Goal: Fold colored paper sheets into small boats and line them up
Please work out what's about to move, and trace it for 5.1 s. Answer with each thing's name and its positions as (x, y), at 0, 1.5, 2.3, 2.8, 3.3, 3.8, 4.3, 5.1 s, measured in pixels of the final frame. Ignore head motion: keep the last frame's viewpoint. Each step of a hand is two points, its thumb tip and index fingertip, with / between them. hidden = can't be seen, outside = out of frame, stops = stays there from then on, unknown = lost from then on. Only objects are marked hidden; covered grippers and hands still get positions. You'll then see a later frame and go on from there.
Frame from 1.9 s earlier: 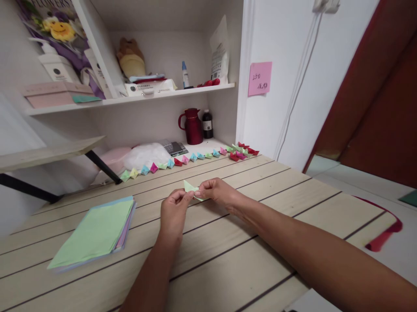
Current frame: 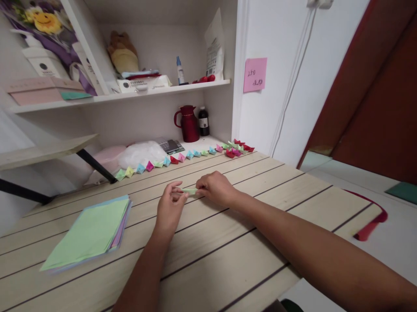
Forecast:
light green folded paper boat: (190, 190) (199, 193) (202, 195) (201, 196) (200, 199) (199, 200) (200, 196) (207, 197)
left hand: (189, 194)/(183, 183) (197, 202)/(198, 206) (198, 205)/(200, 207) (195, 204)/(199, 207) (194, 203)/(198, 204) (195, 201)/(198, 205) (194, 202)/(197, 206) (198, 200)/(203, 201)
right hand: (197, 193)/(199, 194) (201, 184)/(201, 185) (204, 188)/(203, 188) (205, 199)/(196, 195) (203, 197)/(200, 198) (204, 198)/(202, 200) (206, 189)/(201, 186) (200, 188)/(205, 195)

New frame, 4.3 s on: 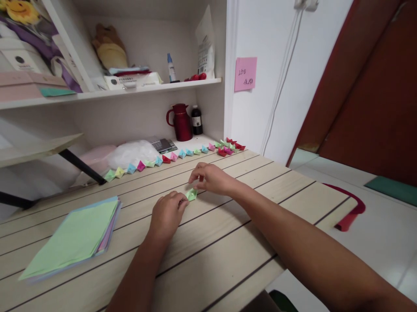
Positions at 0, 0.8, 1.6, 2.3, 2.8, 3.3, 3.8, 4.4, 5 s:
left hand: (185, 201)/(187, 205) (189, 200)/(194, 201) (190, 207)/(191, 195) (184, 201)/(188, 204) (184, 202)/(188, 205) (183, 202)/(188, 205) (185, 201)/(188, 204) (185, 201)/(189, 204) (182, 202)/(185, 197)
right hand: (197, 188)/(192, 185) (191, 187)/(196, 194) (196, 204)/(189, 195) (199, 201)/(193, 192) (195, 199)/(192, 193) (195, 197)/(193, 194) (194, 198)/(192, 197) (195, 199)/(193, 198) (204, 190)/(199, 185)

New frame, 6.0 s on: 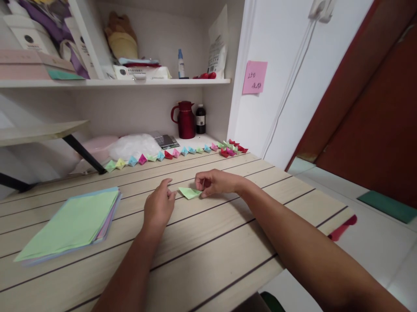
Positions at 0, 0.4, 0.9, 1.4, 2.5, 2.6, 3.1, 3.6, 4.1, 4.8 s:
light green folded paper boat: (190, 192) (188, 195) (198, 167) (215, 157) stops
left hand: (174, 192)/(172, 181) (173, 193)/(175, 188) (169, 193)/(173, 196) (173, 190)/(176, 195) (174, 191)/(178, 195) (175, 191)/(178, 195) (174, 191)/(178, 195) (175, 191)/(178, 195) (173, 191)/(178, 195) (158, 201)/(169, 197)
right hand: (204, 199)/(201, 192) (200, 197)/(200, 194) (206, 165)/(205, 167) (222, 156)/(221, 157) (222, 152)/(222, 155) (222, 153)/(222, 155) (222, 152)/(223, 154) (212, 155)/(214, 159) (192, 179)/(189, 178) (193, 187)/(192, 184)

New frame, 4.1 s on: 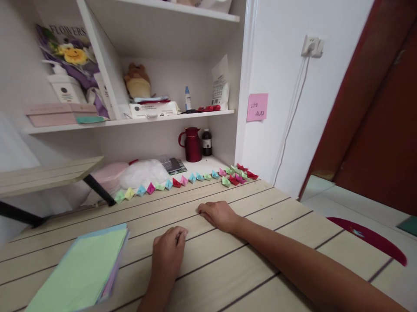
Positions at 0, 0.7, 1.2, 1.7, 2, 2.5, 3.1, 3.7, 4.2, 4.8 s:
light green paper sheet: (81, 270) (81, 270) (81, 270) (81, 270) (81, 270) (89, 261) (88, 263) (105, 253) (181, 238) (189, 243)
left hand: (184, 232)/(189, 236) (171, 255)/(181, 248) (93, 290)/(103, 267) outside/(98, 269) outside/(101, 271) outside/(99, 269) (86, 298)/(96, 265) (61, 301)/(82, 269) (192, 272)/(200, 268) (186, 278)/(189, 264)
right hand: (203, 215)/(200, 213) (205, 225)/(204, 220) (205, 224)/(203, 220) (207, 226)/(203, 222) (207, 227)/(203, 222) (207, 227)/(203, 222) (207, 228)/(203, 222) (208, 231)/(202, 219) (213, 223)/(206, 211) (209, 244)/(200, 242)

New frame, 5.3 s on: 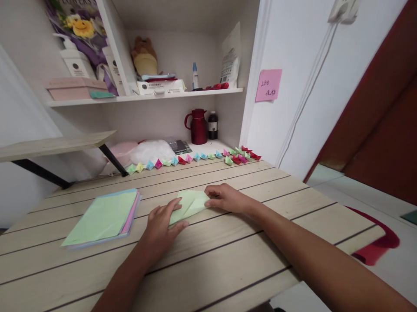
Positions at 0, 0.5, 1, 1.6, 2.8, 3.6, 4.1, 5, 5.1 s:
light green paper sheet: (189, 205) (196, 201) (197, 203) (199, 200) (191, 203) (200, 215) (196, 207) stops
left hand: (184, 222)/(182, 201) (184, 207)/(175, 190) (180, 209)/(182, 194) (195, 222)/(201, 211) (202, 230)/(203, 211) (187, 226)/(185, 214) (195, 241)/(200, 222) stops
right hand: (207, 206)/(213, 203) (212, 199)/(208, 187) (221, 200)/(211, 195) (221, 212)/(202, 193) (201, 206)/(195, 193) (224, 217)/(206, 190) (221, 222)/(201, 201) (209, 206)/(206, 204) (205, 202)/(204, 200)

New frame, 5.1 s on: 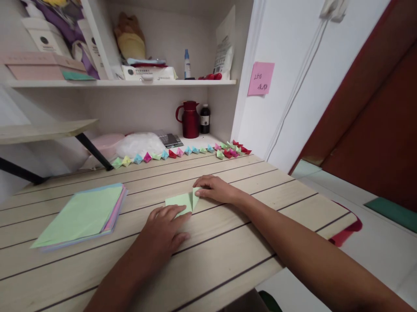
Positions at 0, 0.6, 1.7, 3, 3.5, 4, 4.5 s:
light green paper sheet: (183, 202) (182, 202) (185, 200) (184, 196) (203, 208) (202, 205) (195, 199)
left hand: (187, 234)/(191, 217) (190, 229)/(191, 207) (189, 226)/(195, 212) (179, 200)/(180, 209) (184, 217)/(191, 206) (194, 228)/(197, 213) (194, 228)/(192, 212)
right hand: (195, 195)/(194, 193) (190, 196)/(194, 192) (196, 182)/(200, 185) (184, 199)/(185, 198) (193, 203)/(195, 201) (194, 194)/(191, 193) (211, 192)/(196, 189)

